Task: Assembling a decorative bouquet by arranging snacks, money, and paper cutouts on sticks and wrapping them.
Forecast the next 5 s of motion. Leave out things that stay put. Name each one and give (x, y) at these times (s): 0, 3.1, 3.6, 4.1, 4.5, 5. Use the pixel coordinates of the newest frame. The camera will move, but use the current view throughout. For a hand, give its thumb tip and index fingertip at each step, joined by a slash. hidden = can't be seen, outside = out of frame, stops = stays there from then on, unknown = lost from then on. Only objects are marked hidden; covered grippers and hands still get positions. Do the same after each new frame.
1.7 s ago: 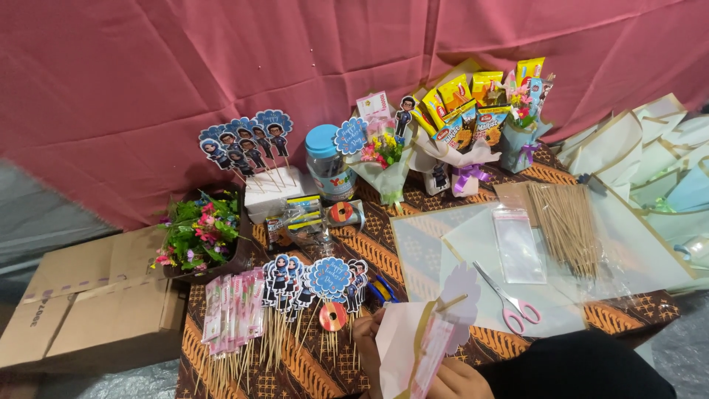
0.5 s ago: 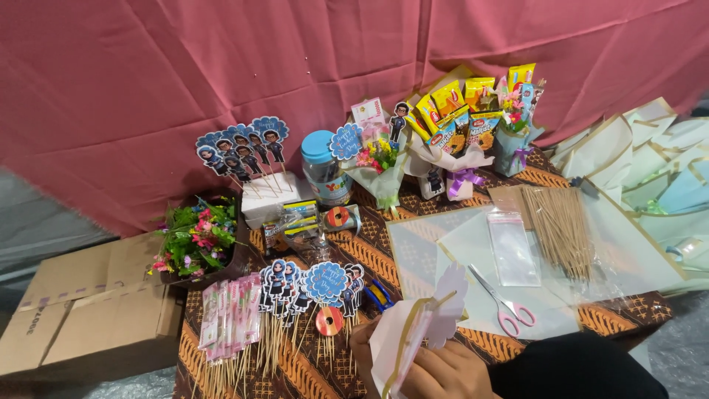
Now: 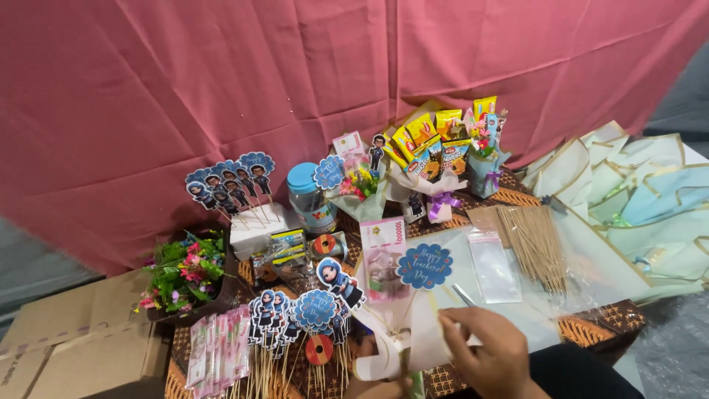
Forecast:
paper-wrapped money bouquet with cutouts: (394, 313) (430, 379) (433, 379) (426, 349) (423, 320) (437, 310)
left hand: (402, 382)/(390, 338) (390, 366)/(383, 375) (390, 364)/(388, 379) (384, 366)/(388, 361) (439, 391)/(406, 347) (435, 387)/(419, 364)

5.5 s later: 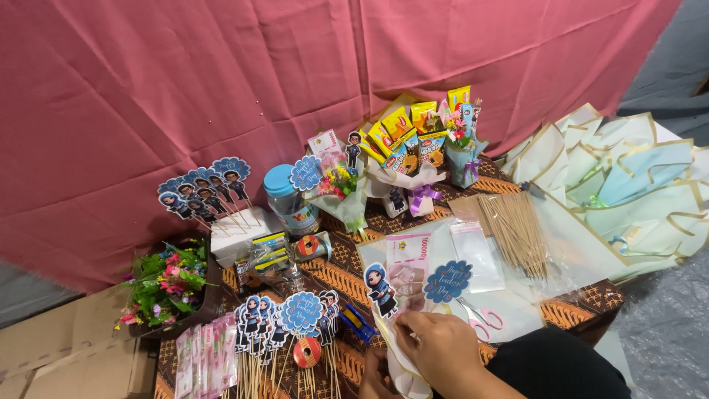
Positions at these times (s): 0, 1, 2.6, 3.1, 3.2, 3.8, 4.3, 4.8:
paper-wrapped money bouquet with cutouts: (410, 304) (397, 307) (358, 299) (370, 316) (373, 320) (394, 351) (375, 358) (376, 365)
left hand: (413, 382)/(395, 358) (402, 390)/(394, 351) (385, 358)/(368, 325) unknown
right hand: (404, 328)/(407, 325) (415, 343)/(408, 332) (418, 311)/(401, 290) (456, 260)/(439, 263) (458, 255)/(441, 257) (459, 359)/(442, 342) (439, 381)/(434, 372) (429, 375)/(427, 368)

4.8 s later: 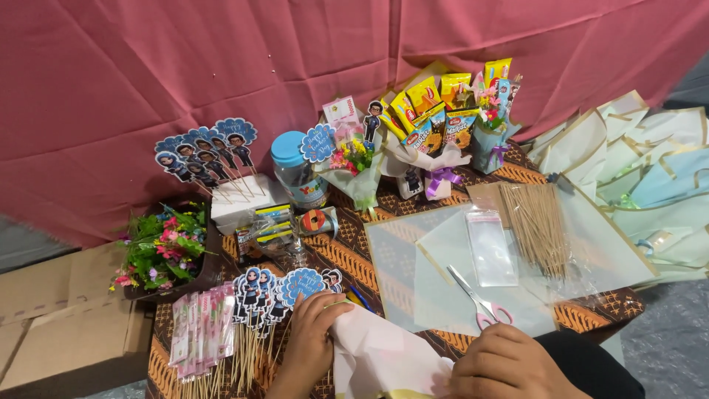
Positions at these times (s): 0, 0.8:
paper-wrapped money bouquet with cutouts: (388, 364) (421, 360)
left hand: (339, 331)/(351, 310) (366, 394)/(381, 355)
right hand: (454, 393)/(451, 383) (478, 327)/(474, 307)

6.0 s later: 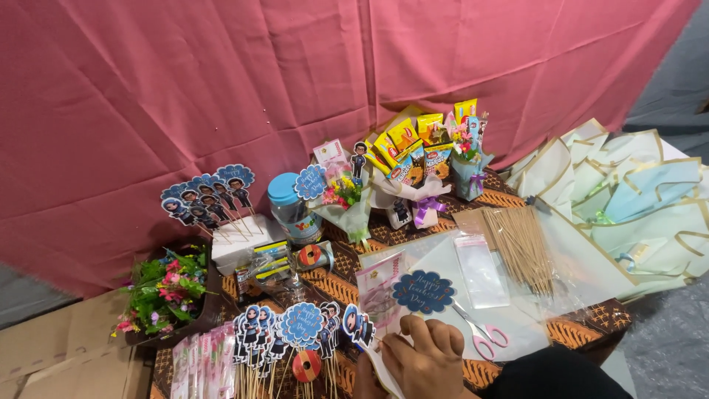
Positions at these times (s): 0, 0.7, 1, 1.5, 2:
paper-wrapped money bouquet with cutouts: (393, 319) (358, 323) (325, 337) outside outside
left hand: (399, 368)/(387, 350) (385, 395)/(367, 354) outside/(340, 369) outside outside
right hand: (385, 342)/(389, 336) (387, 361)/(389, 334) (383, 347)/(372, 343) (363, 372)/(359, 375) outside

